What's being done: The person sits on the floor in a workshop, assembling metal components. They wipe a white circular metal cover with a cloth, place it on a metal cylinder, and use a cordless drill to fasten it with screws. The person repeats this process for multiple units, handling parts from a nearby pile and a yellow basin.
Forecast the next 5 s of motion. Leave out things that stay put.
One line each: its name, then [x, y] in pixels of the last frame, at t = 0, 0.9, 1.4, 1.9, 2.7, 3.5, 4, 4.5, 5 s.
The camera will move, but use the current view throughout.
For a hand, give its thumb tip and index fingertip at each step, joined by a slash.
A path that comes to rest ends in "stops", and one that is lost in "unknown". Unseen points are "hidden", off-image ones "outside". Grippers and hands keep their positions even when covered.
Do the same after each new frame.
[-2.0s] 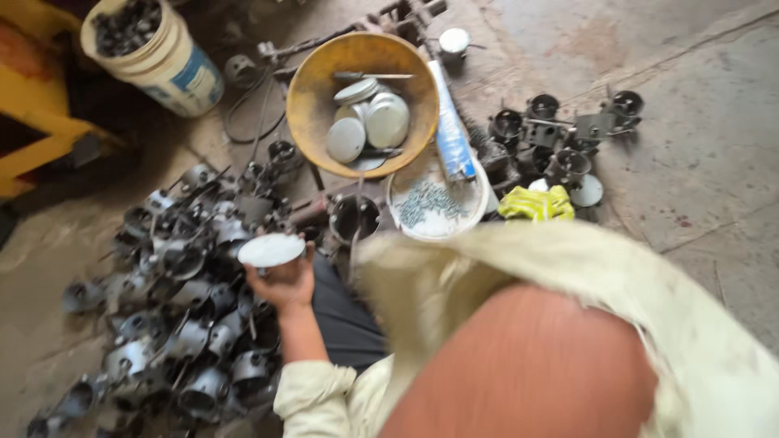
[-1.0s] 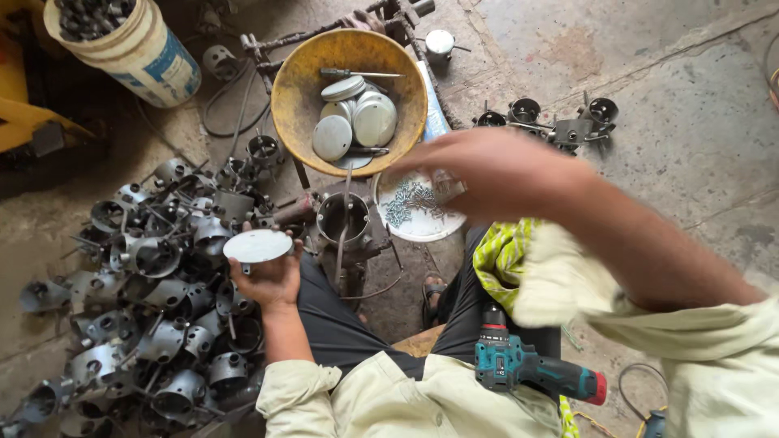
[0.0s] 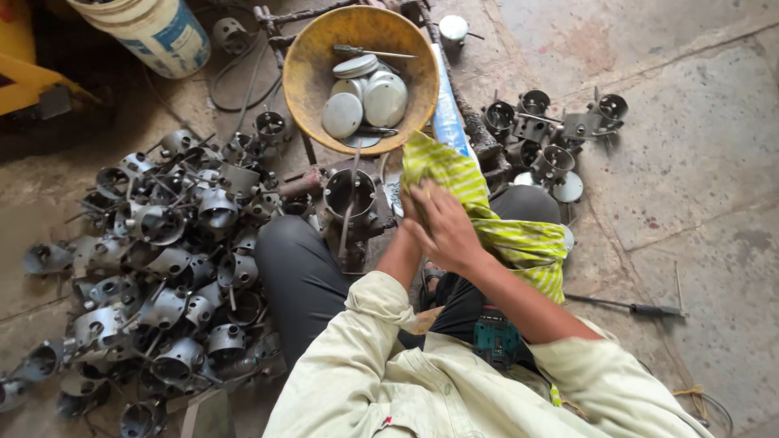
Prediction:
white circular metal cover: [333, 206] [414, 175] [456, 202] [416, 199] [361, 194] [365, 189] [361, 194] stops
yellow-green striped cloth: [493, 225] [506, 235] [529, 253] [514, 234] [537, 217] stops
left hand: [406, 170]/[440, 159] [397, 167]/[435, 163] [413, 183]/[439, 174] [430, 187]/[460, 179] [350, 170]/[342, 167] [384, 212]/[360, 162] [376, 229]/[358, 165] [371, 231]/[354, 162] [369, 229]/[347, 168]
right hand: [421, 209]/[422, 186] [424, 246]/[419, 199] [461, 204]/[465, 194] [450, 216]/[440, 192] [531, 158]/[520, 140] [447, 194]/[448, 187] [515, 266]/[514, 263] [510, 265]/[503, 260] [516, 269]/[509, 266]

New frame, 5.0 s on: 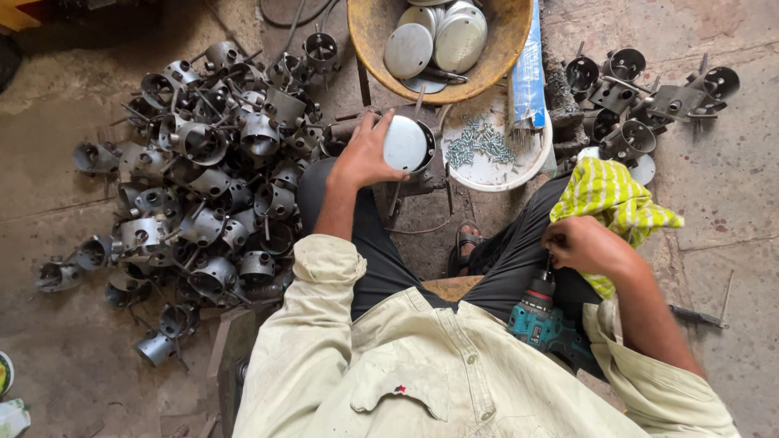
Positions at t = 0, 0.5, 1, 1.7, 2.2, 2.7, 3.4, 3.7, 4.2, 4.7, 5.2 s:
white circular metal cover: [402, 144] [392, 139] [415, 139] [423, 128] [423, 129] [415, 129] [415, 129] [415, 129] [417, 131] [437, 150] [434, 154]
teal cordless drill: [538, 322] [538, 322] [538, 322] [538, 322] [538, 322] [543, 327] [520, 251] [580, 282] [524, 265] [495, 223] [480, 195]
metal cylinder with rods: [420, 152] [420, 152] [418, 157] [421, 152] [415, 157] [415, 157] [415, 157] [415, 157] [418, 159] [426, 162] [423, 169]
small screw: hidden [555, 250] [557, 254] [560, 264] [557, 265] [553, 266] [606, 207] [636, 173] [518, 182] [457, 151] [443, 139]
left hand: [404, 181]/[389, 109] [404, 171]/[366, 112] [435, 170]/[384, 117] [419, 164]/[404, 98] [443, 167]/[421, 134] [552, 329]/[539, 289] [544, 257]/[509, 188] [457, 170]/[432, 132] [424, 126]/[398, 107] [445, 155]/[430, 121] [443, 155]/[432, 121]
right hand: [555, 249]/[547, 245] [560, 242]/[555, 244] [559, 244]/[555, 245] [563, 252]/[560, 254] [564, 253]/[557, 254] [559, 258]/[548, 264] [507, 287]/[542, 229] [522, 257]/[536, 244] [495, 269]/[534, 233] [474, 243]/[505, 198] [466, 223]/[487, 177]

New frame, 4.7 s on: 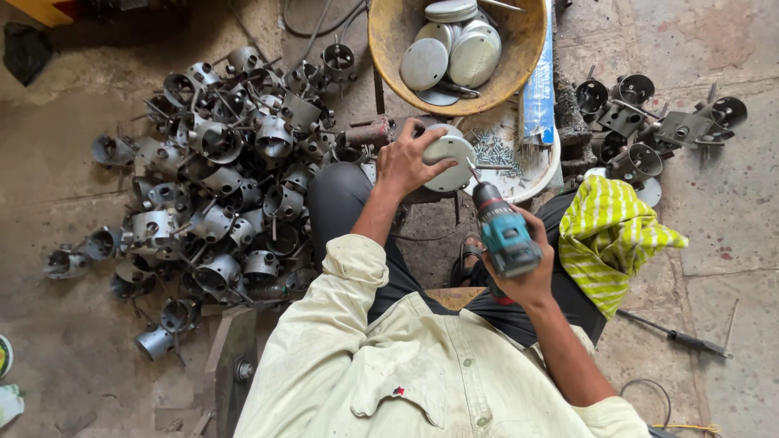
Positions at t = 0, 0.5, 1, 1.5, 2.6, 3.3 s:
white circular metal cover: [447, 162] [444, 165] [446, 166] [445, 166] [446, 166] [408, 149]
teal cordless drill: [505, 235] [491, 206] [488, 201] [489, 189] [503, 161] [580, 204]
metal cylinder with rods: [436, 173] [432, 179] [433, 182] [432, 183] [429, 185] [406, 180]
small screw: [469, 163] [454, 150] [451, 152] hidden hidden hidden
left hand: [455, 166]/[442, 132] [453, 167]/[443, 133] [452, 168]/[445, 135] [451, 167]/[446, 136] [452, 167]/[442, 138] [466, 189]/[470, 183]
right hand: [481, 254]/[514, 211] [474, 234]/[497, 189] [473, 228]/[495, 184] [482, 219]/[494, 172] [517, 193]/[498, 139] [545, 228]/[551, 200]

